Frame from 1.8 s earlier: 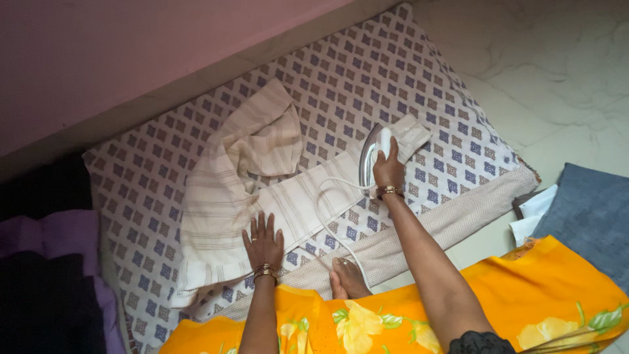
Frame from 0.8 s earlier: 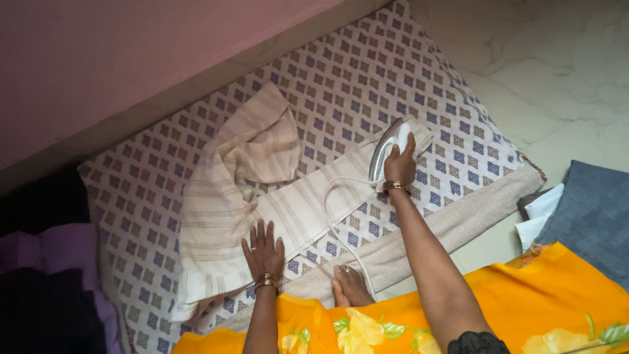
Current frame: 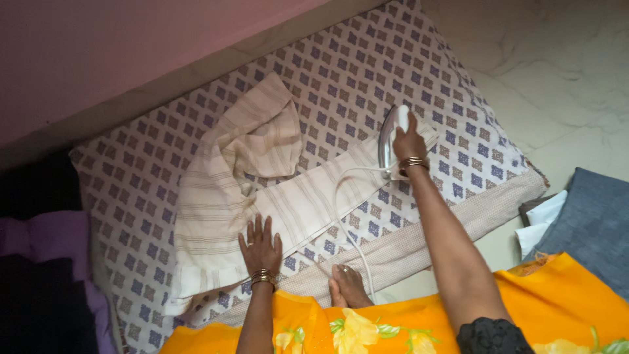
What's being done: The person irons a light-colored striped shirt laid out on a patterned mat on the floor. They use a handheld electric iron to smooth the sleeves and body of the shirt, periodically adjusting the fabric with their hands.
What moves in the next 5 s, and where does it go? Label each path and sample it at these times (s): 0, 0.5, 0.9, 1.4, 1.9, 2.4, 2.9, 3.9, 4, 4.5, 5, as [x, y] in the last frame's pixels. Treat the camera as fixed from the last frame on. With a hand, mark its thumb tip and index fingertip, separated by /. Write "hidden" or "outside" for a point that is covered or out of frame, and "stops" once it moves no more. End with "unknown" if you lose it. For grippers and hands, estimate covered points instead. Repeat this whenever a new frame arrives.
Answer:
white and chrome electric iron: [395, 138] [422, 136] [428, 142] [437, 141] [449, 166] [445, 165] [465, 180] [456, 183] [456, 182] [458, 196] [458, 196]
left hand: [277, 235]/[267, 216] [275, 236]/[266, 217] [277, 235]/[267, 217] [278, 232]/[269, 214] [283, 232]/[273, 215] [285, 236]/[276, 218] [362, 223]/[364, 215] [406, 285]/[411, 281] [407, 283]/[412, 280] [409, 280]/[415, 276] [257, 250]/[257, 241]
right hand: [397, 130]/[412, 115] [417, 129]/[430, 110] [440, 130]/[448, 111] [447, 125]/[454, 106] [451, 153]/[472, 133] [439, 170]/[446, 161] [445, 191]/[453, 181] [447, 183]/[473, 181] [449, 185]/[482, 185] [408, 187]/[411, 184] [392, 159]/[400, 155]

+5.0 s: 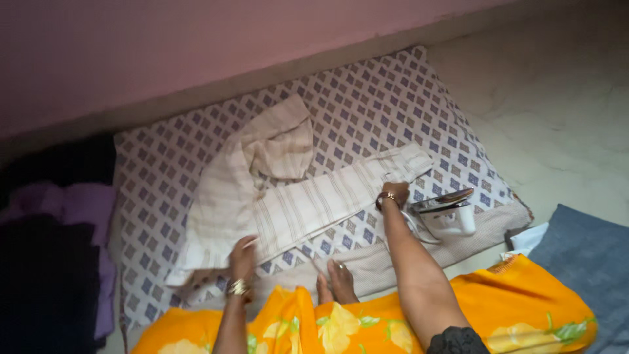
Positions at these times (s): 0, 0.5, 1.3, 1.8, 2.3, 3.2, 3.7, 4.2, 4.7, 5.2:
cream striped shirt: [259, 192] [258, 192] [255, 201] [256, 200] [257, 198] [245, 189] stops
left hand: [253, 246]/[254, 237] [201, 269]/[199, 267] [222, 268]/[219, 268] [218, 271]/[219, 271] [221, 262]/[218, 265] [257, 218]/[248, 201] [258, 221]/[248, 204] [254, 230]/[248, 215] [265, 238]/[261, 235] [252, 236]/[254, 233]
right hand: [389, 184]/[396, 182] [400, 185]/[402, 185] [402, 176]/[411, 177] [405, 184]/[416, 180] [367, 162]/[388, 148] [298, 212]/[304, 194] [299, 213]/[304, 195] [317, 217]/[316, 197] [427, 277]/[432, 261] [428, 221]/[432, 214]

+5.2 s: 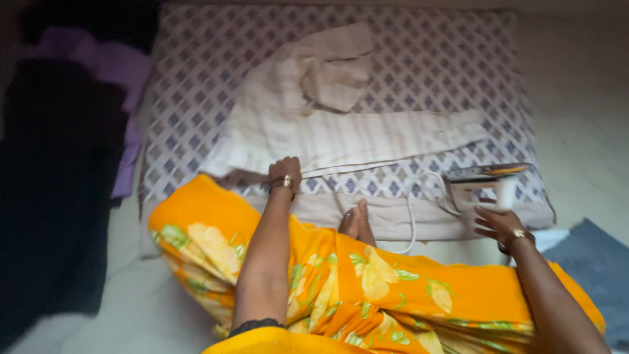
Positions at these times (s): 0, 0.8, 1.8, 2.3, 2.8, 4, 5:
white and chrome electric iron: [484, 188] [372, 169] [323, 159] [311, 161] [308, 163] [319, 161] [314, 149]
left hand: [295, 168]/[296, 166] [270, 169]/[273, 167] [270, 176]/[272, 174] [277, 176]/[275, 175] [279, 182]/[275, 177] [289, 175]/[291, 147] [289, 173]/[290, 135]
right hand: [475, 207]/[477, 202] [385, 166]/[380, 145] [345, 156]/[329, 141] [333, 165]/[318, 147] [328, 168]/[313, 152] [337, 160]/[332, 136] [329, 147]/[329, 119]

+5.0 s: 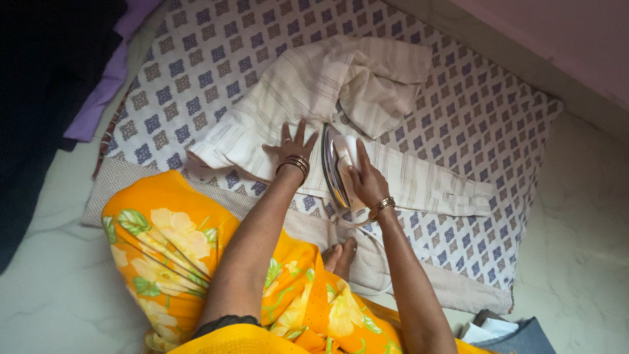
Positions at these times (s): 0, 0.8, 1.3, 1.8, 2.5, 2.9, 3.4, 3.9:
white and chrome electric iron: [341, 170] [348, 170] [377, 183] [395, 181] [427, 195] [429, 195] stops
left hand: [292, 172]/[309, 133] [265, 157]/[289, 131] [289, 169]/[298, 132] [294, 185]/[313, 134] [287, 178]/[308, 131] [306, 199]/[335, 164] [314, 204]/[344, 165] [311, 202]/[343, 164]
right hand: [349, 167]/[361, 139] [355, 168]/[372, 142] [386, 180]/[409, 160] [402, 182]/[426, 168] [433, 193]/[456, 188] [435, 193]/[459, 191] stops

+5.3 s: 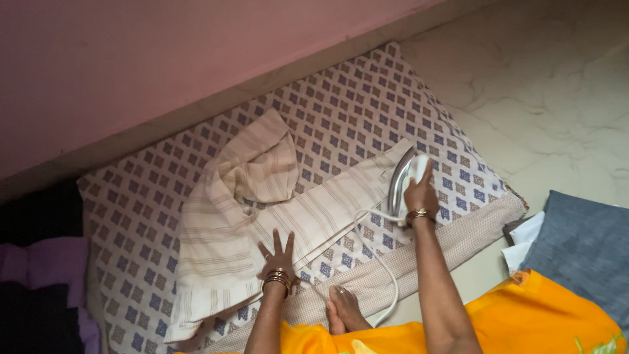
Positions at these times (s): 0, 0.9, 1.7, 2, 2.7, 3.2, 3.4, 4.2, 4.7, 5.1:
white and chrome electric iron: [407, 184] [419, 188] [426, 216] [433, 205] [469, 228] [458, 225] [449, 227] [445, 221] [454, 236] [454, 236]
left hand: [299, 285]/[292, 230] [299, 292]/[292, 234] [294, 278]/[290, 244] [289, 278]/[293, 249] [288, 270]/[292, 248] [279, 267]/[280, 252] [279, 269]/[280, 252] [279, 270]/[281, 253] [278, 269]/[279, 254] [248, 288]/[248, 272]
right hand: [413, 180]/[434, 162] [428, 173]/[445, 151] [431, 193]/[451, 168] [435, 195]/[449, 180] [452, 223]/[452, 225] [442, 224]/[450, 218] [439, 225]/[449, 217] [436, 224]/[464, 219] [400, 251]/[400, 243] [363, 214]/[360, 212]

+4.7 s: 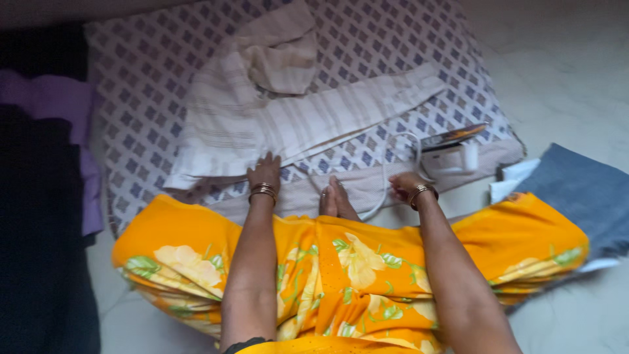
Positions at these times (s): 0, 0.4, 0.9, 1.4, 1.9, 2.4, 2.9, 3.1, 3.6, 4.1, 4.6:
cream striped shirt: [263, 101] [263, 101] [264, 109] [271, 114] [262, 101] [225, 157] [234, 86] [230, 95] [239, 106] [234, 96] [224, 104]
left hand: [273, 169]/[277, 156] [242, 176]/[245, 162] [236, 183]/[239, 169] [230, 176]/[229, 169] [123, 142]/[110, 127] [68, 106]/[32, 83] [190, 103]/[172, 81] [192, 138]/[168, 126] [160, 146]/[158, 147] [202, 116]/[179, 105] [214, 145]/[190, 135]
right hand: [392, 180]/[393, 175] [367, 138]/[364, 137] [374, 120]/[370, 128] [391, 104]/[389, 102] [465, 13]/[482, 0] outside [364, 69]/[371, 62] [332, 127]/[342, 113] [337, 137]/[346, 122] [337, 139]/[346, 124] [374, 92]/[370, 91]

